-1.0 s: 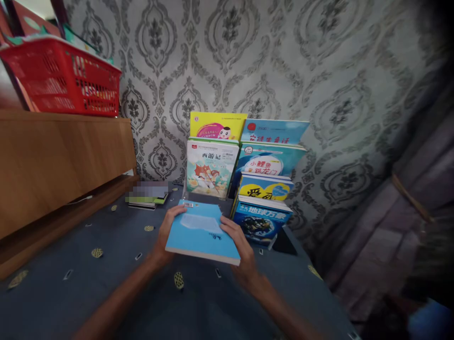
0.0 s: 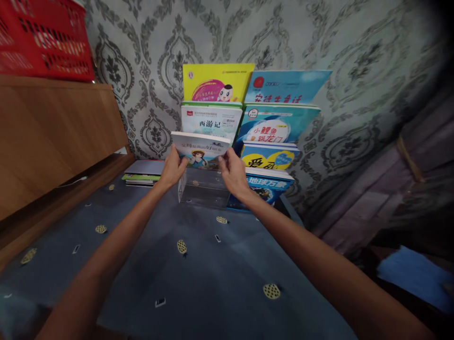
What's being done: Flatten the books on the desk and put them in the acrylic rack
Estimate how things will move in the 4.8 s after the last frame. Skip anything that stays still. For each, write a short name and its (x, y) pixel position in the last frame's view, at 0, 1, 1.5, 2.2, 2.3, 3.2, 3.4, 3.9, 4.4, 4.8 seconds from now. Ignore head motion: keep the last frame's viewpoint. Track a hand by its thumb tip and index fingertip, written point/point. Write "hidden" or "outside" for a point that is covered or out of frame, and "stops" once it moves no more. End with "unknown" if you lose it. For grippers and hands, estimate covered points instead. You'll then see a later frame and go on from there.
light blue illustrated paperback: (201, 153) (203, 153) (204, 161) (204, 161) (205, 159) (204, 159) (204, 160) (203, 166) stops
thin gray notebook: (147, 167) (147, 167) (147, 167) (147, 167) (147, 167) (149, 167) (148, 170) (145, 176) (143, 198) (147, 214)
right hand: (219, 157)/(218, 159) (219, 156)/(217, 154) (215, 167)/(223, 150) (211, 173)/(216, 157) (209, 174)/(214, 159) (212, 178)/(213, 161) (213, 178)/(214, 161) (217, 183)/(216, 165) (216, 191)/(215, 174) (208, 222)/(197, 211)

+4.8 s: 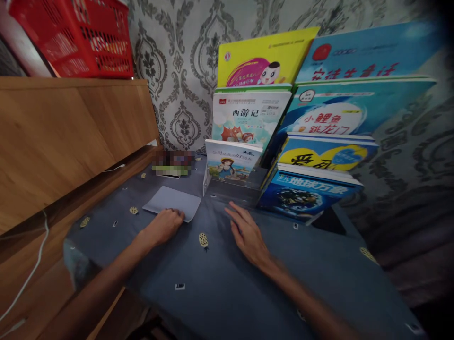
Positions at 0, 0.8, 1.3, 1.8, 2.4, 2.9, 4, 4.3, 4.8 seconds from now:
thin gray notebook: (172, 203) (249, 245) (248, 246) (252, 245) (254, 247) (252, 245) (255, 248) (257, 248) (267, 250)
left hand: (176, 220)/(181, 220) (265, 288)/(268, 275) (225, 221)/(229, 216) (228, 221)/(224, 223) (222, 223)/(231, 218) (226, 229)/(227, 221) (249, 274)/(250, 255) (243, 268)/(250, 253) (241, 252)/(247, 245)
right hand: (233, 220)/(222, 208) (250, 235)/(238, 230) (245, 237)/(234, 227) (258, 244)/(251, 228) (274, 246)/(265, 232) (274, 257)/(264, 241) (264, 287)/(254, 268) (266, 281)/(264, 254) (257, 263)/(247, 252)

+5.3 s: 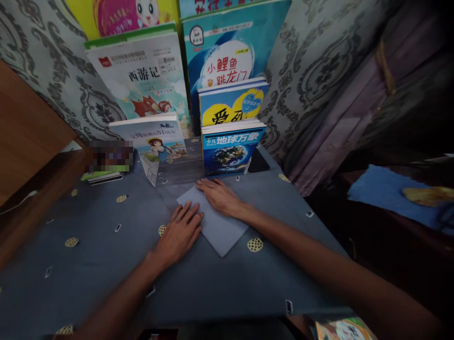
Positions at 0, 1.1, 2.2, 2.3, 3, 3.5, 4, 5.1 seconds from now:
thin gray notebook: (214, 216) (218, 229) (218, 210) (218, 212) (220, 220) stops
left hand: (201, 227)/(203, 216) (207, 278)/(211, 228) (191, 196)/(193, 188) (191, 197)/(191, 188) (196, 207)/(198, 198) (197, 208)/(198, 201) (214, 226)/(224, 217) (200, 254)/(204, 219)
right hand: (206, 195)/(194, 188) (258, 276)/(246, 256) (239, 202)/(237, 196) (234, 200)/(232, 193) (206, 207)/(191, 196) (216, 198)/(210, 189) (228, 193)/(220, 186) unknown

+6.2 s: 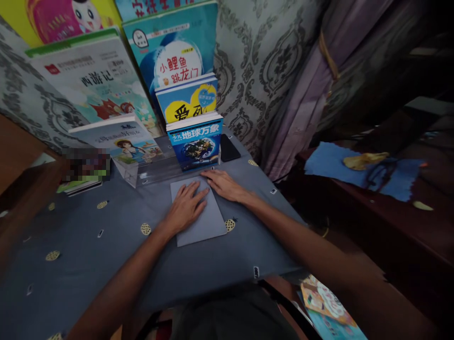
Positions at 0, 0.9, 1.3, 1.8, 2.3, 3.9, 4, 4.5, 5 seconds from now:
thin gray notebook: (197, 210) (196, 209) (196, 210) (201, 208) (202, 206) (98, 142) (99, 142) (116, 145) (132, 146)
left hand: (204, 201)/(207, 191) (200, 197)/(202, 186) (200, 199)/(203, 190) (188, 195)/(184, 187) (183, 189)/(182, 182) (66, 150)/(70, 141) (65, 147)/(69, 137) (86, 146)/(86, 133) unknown
right hand: (207, 180)/(198, 174) (211, 196)/(203, 185) (212, 194)/(204, 183) (203, 188)/(200, 179) (204, 189)/(202, 180) (125, 141)/(118, 139) (123, 138)/(117, 136) (134, 139)/(128, 134) (147, 138)/(142, 131)

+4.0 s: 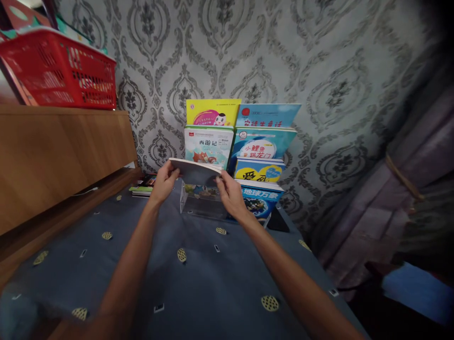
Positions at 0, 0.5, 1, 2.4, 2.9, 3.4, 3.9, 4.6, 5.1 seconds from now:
thin gray notebook: (197, 174) (198, 177) (201, 181) (202, 176) (201, 176) (201, 180) (201, 183) (202, 177) (202, 177)
right hand: (217, 178)/(210, 175) (215, 179)/(210, 175) (216, 181)/(214, 174) (216, 185)/(215, 174) (216, 185)/(215, 176) (217, 188)/(214, 178) (217, 191)/(214, 180) (208, 244)/(199, 233) (206, 244)/(196, 239)

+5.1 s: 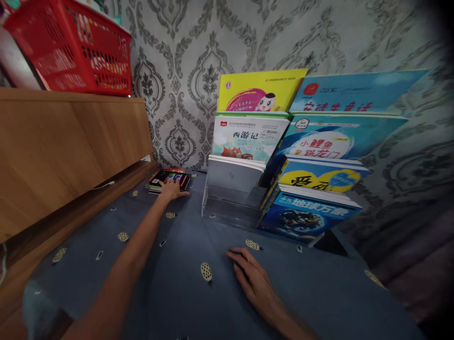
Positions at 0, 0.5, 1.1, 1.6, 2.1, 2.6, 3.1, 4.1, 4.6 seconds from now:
black book with colorful pictures: (170, 179) (165, 191) (160, 214) (183, 254) (266, 315) (287, 316) (274, 310) stops
left hand: (188, 191)/(179, 181) (173, 202)/(176, 191) (165, 227)/(172, 217) (175, 273)/(190, 254) (225, 328)/(262, 321) (233, 319)/(277, 323) (246, 272)/(248, 256) (246, 267)/(246, 254) (257, 267)/(255, 249)
right hand: (235, 264)/(222, 255) (235, 267)/(221, 262) (234, 269)/(221, 263) (238, 266)/(224, 256) (235, 279)/(225, 268) (259, 276)/(248, 260) (267, 269)/(257, 251) (274, 266)/(263, 252) (280, 269)/(268, 253)

